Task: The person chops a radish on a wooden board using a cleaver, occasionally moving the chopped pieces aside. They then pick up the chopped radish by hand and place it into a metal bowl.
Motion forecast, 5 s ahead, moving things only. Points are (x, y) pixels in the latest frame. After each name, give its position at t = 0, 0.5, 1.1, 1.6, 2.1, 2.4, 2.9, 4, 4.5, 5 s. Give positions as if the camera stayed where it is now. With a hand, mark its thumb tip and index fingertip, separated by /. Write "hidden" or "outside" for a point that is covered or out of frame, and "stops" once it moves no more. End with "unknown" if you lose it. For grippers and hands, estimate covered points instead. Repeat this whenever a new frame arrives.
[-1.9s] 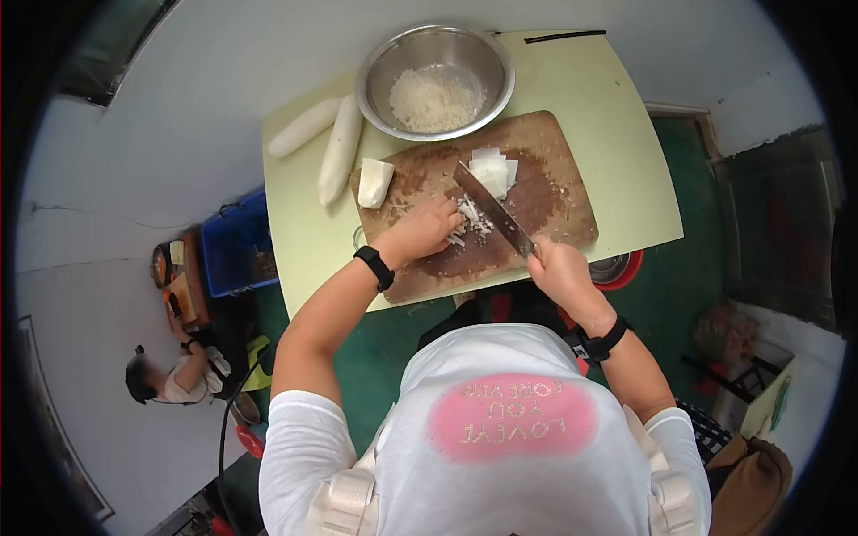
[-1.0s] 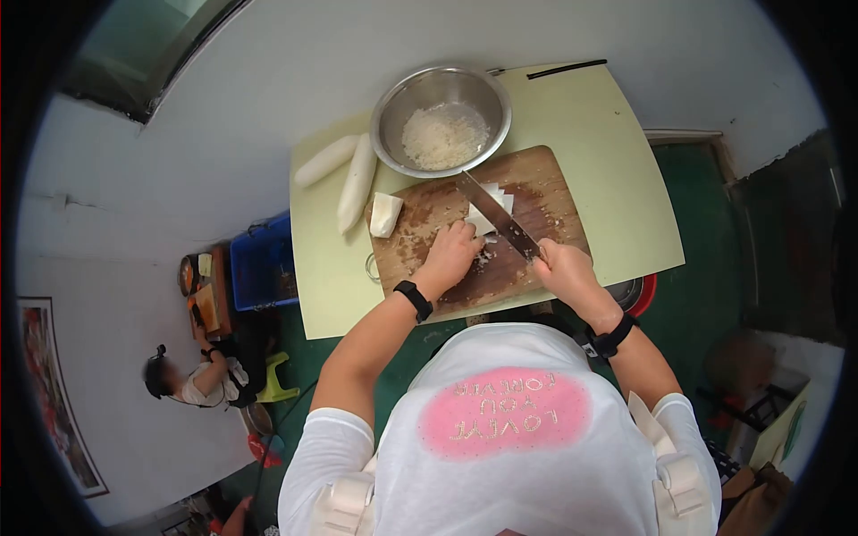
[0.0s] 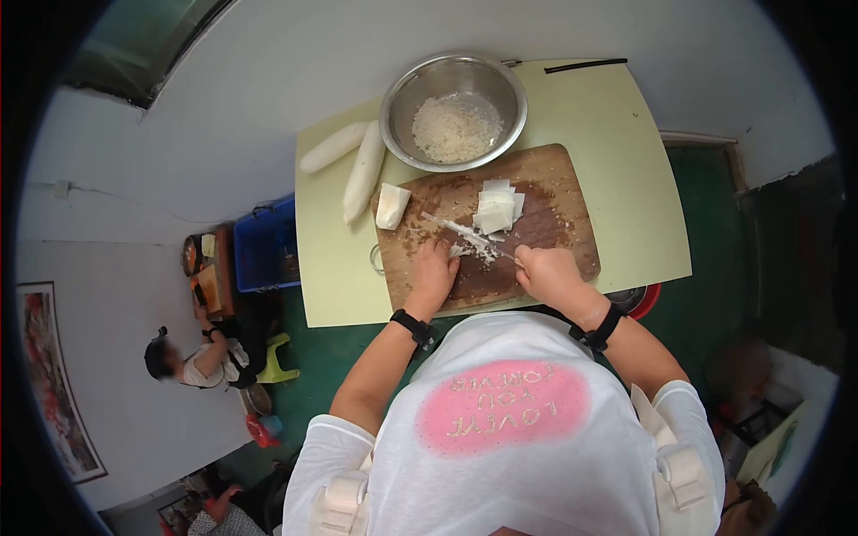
steel cleaver with black handle: (472, 236) (468, 217) (453, 236) (461, 246) (492, 229) (494, 236) (483, 242) (475, 258) stops
bunch of thin white radish strips: (457, 251) (443, 260) (437, 256) (432, 254) (449, 259) (453, 245) stops
left hand: (456, 261)/(448, 246) (392, 216)/(420, 211) (399, 224)/(432, 203) (412, 237)/(442, 223) (416, 229)/(428, 236) (450, 253)/(437, 236) (456, 261)/(449, 239) (452, 257)/(449, 251) stops
right hand: (520, 268)/(526, 264) (508, 254)/(509, 262) (488, 260)/(485, 266) (497, 269)/(495, 275) (526, 261)/(527, 269) (526, 269)/(527, 276) (520, 280)/(526, 278) (505, 301)/(510, 299) stops

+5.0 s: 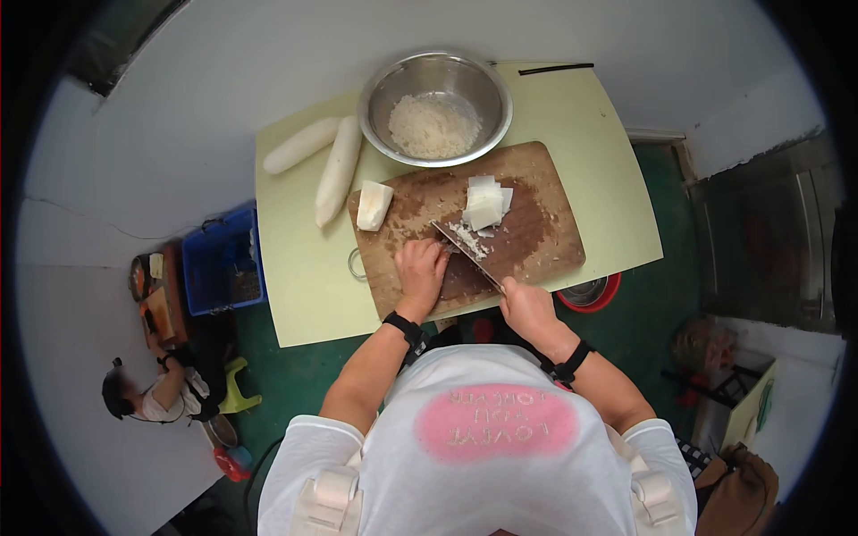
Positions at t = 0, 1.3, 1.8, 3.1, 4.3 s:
steel cleaver with black handle: (469, 256) (468, 259) (464, 263) (462, 248) (449, 254)
right hand: (505, 296)/(510, 294) (506, 298)/(510, 297) (505, 301)/(509, 302) (499, 287)/(505, 287) (488, 289)/(492, 288)

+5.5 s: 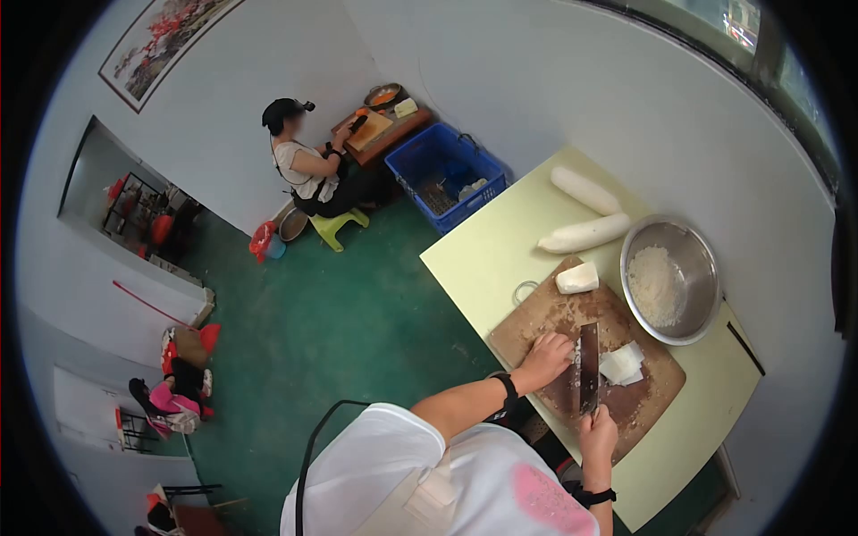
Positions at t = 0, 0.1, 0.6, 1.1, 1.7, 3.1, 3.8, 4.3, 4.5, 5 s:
steel cleaver with black handle: (589, 368) (591, 368) (597, 373) (600, 362) (598, 353) (581, 365) stops
right hand: (589, 413)/(593, 415) (593, 416)/(597, 418) (604, 421)/(608, 424) (604, 412)/(608, 415) (605, 403)/(611, 401) (587, 413)/(590, 413) (589, 409)/(590, 410) stops

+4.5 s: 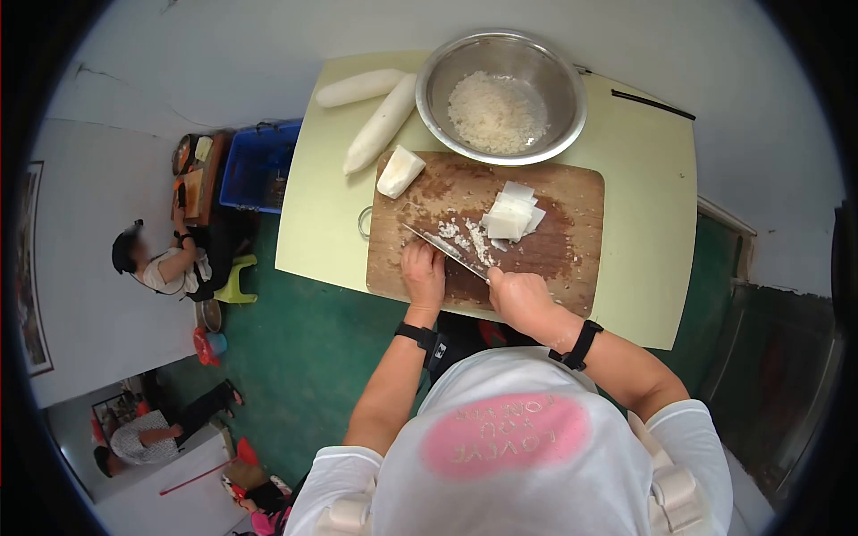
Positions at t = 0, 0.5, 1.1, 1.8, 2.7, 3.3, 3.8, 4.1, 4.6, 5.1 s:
steel cleaver with black handle: (446, 252) (451, 250) (437, 235) (434, 238) (444, 243) (429, 239) (425, 240) (432, 247) (426, 235) (439, 239)
right hand: (495, 287)/(499, 285) (498, 284)/(499, 282) (484, 273)/(487, 264) (476, 270)/(483, 265) (486, 283)/(496, 278) (474, 272)/(483, 270) (469, 270)/(478, 266) (479, 281)/(488, 277) (471, 266)/(478, 260) (483, 275)/(492, 270)

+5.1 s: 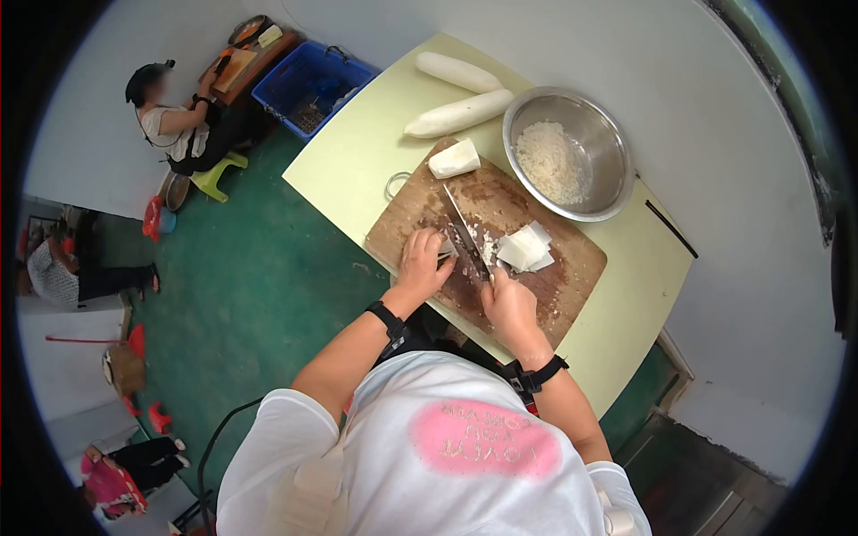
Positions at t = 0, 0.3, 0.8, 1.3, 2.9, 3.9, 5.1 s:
steel cleaver with black handle: (466, 233) (454, 243) (456, 238) (452, 235) hidden (444, 240) (452, 228)

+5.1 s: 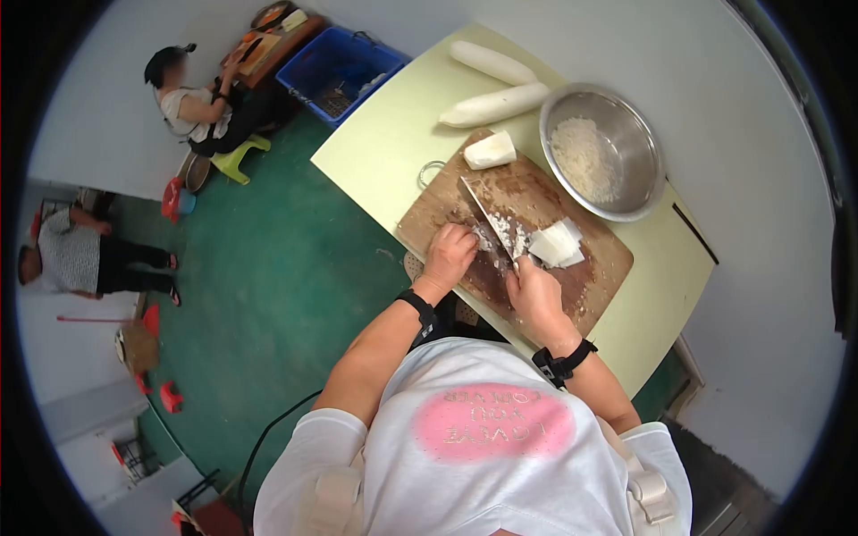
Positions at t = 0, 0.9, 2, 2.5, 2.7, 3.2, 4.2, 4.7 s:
steel cleaver with black handle: (488, 221) (480, 230) (475, 225) (475, 217) (469, 225) (473, 214) (462, 207) (472, 213)
right hand: (511, 274)/(519, 272) (508, 277)/(513, 277) (504, 277)/(506, 273) (501, 264)/(503, 263) (496, 267)/(500, 268) (503, 267)/(505, 267) (488, 252)/(492, 254) (501, 262)/(506, 263)

